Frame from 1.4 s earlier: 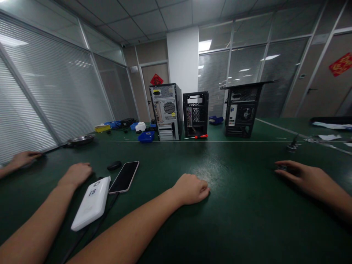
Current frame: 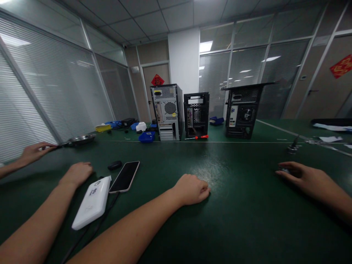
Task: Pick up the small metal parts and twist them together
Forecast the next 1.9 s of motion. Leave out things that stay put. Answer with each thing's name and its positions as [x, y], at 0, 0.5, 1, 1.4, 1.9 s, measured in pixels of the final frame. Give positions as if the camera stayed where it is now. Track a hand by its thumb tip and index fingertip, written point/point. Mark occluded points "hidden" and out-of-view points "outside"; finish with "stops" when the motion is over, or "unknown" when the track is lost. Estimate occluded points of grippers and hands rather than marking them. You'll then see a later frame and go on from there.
small metal parts: [285, 170] [253, 178] [211, 188] [225, 176] [214, 191]
left hand: [209, 191]/[200, 194] [213, 188]/[207, 186] [209, 189]/[207, 189] [209, 188]/[203, 191] [212, 194]/[204, 197]
right hand: [280, 172]/[281, 167] [232, 178]/[225, 171] [217, 189]/[207, 182] [227, 180]/[219, 171] [214, 194]/[211, 194]

